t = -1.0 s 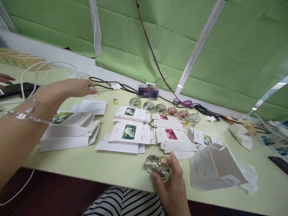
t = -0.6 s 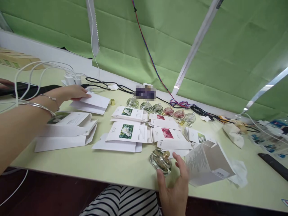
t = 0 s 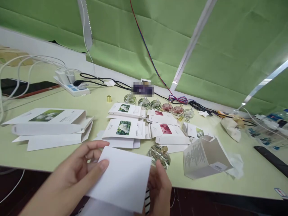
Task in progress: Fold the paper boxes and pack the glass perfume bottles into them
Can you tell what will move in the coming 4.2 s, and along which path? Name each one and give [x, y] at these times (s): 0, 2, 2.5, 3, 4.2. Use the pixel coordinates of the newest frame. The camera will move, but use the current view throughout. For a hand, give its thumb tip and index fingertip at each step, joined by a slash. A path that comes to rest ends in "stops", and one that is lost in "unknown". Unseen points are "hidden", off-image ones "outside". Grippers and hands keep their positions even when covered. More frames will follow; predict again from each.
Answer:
white paper box liner: [122, 180] [123, 183] [123, 170] [123, 173] [117, 184]
left hand: [107, 160]/[101, 146] [103, 193]/[112, 181] [101, 176]/[100, 165] [106, 190]/[105, 171] [84, 197]/[97, 202]
right hand: [135, 189]/[156, 162] [133, 193]/[142, 165] [143, 177]/[153, 158] [131, 195]/[136, 172] [112, 208]/[131, 162]

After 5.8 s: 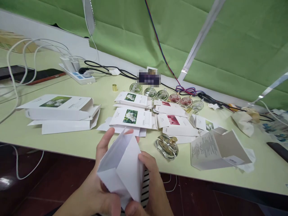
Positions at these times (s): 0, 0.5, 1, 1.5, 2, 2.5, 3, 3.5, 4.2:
white paper box liner: [122, 169] [129, 157] [125, 158] [125, 158] [125, 158] [127, 156] [127, 156] [128, 157] [127, 159]
left hand: [116, 215]/[107, 131] [106, 164]/[115, 146] [107, 159]/[111, 161] [107, 165]/[113, 155] [107, 166]/[109, 144] [111, 165]/[113, 145] [110, 164]/[111, 143] [108, 162]/[108, 139] [111, 169]/[120, 135]
right hand: [132, 209]/[143, 157] [128, 190]/[148, 152] [125, 197]/[142, 153] [120, 197]/[144, 153] [130, 182]/[135, 151] [136, 172]/[148, 147] [147, 164]/[150, 149] [148, 163]/[150, 150] [148, 164]/[150, 151]

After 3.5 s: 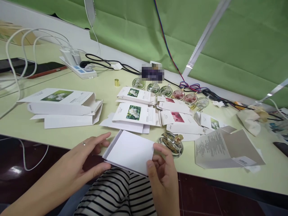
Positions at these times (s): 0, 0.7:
left hand: [111, 158]/[110, 135] [114, 165]/[123, 131]

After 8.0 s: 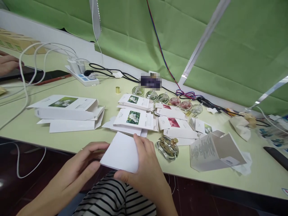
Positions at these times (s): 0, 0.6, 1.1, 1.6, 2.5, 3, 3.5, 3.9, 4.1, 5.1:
white paper box liner: [122, 153] [121, 153] [131, 180] [261, 195] [252, 131] outside outside outside outside outside
left hand: [107, 158]/[106, 145] [111, 165]/[102, 153] unknown
right hand: [108, 176]/[134, 134] [110, 178]/[130, 135] [129, 166]/[129, 145] [235, 178]/[234, 127] [267, 136]/[236, 112] outside/[273, 112] unknown

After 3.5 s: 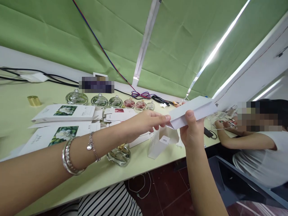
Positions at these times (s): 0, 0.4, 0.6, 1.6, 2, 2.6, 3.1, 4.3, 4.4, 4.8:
white paper box liner: [191, 112] [191, 116] [190, 117] [190, 120] [183, 121] [175, 120] [174, 115] [178, 121] [184, 117] [179, 120]
left hand: [177, 120]/[171, 130] [182, 123]/[172, 130] [180, 127]/[171, 131] [169, 119]/[166, 119] [179, 144]/[170, 118] [172, 143]/[165, 119] [171, 142]/[163, 113] [166, 144]/[161, 116] [163, 138]/[158, 117] [158, 143]/[161, 143]

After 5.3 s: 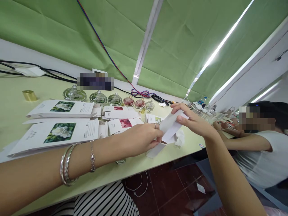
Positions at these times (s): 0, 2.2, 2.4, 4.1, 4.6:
white paper box liner: [172, 124] [161, 132] stops
round glass perfume bottle with gold top: [120, 161] [83, 170] [80, 172] [101, 166] [93, 165]
left hand: [156, 143]/[158, 146] [79, 175]/[78, 157] [73, 172]/[76, 158] unknown
right hand: [174, 117]/[172, 116] [94, 172]/[81, 156] [95, 173]/[78, 159] [87, 177]/[99, 144] [152, 147]/[170, 144]

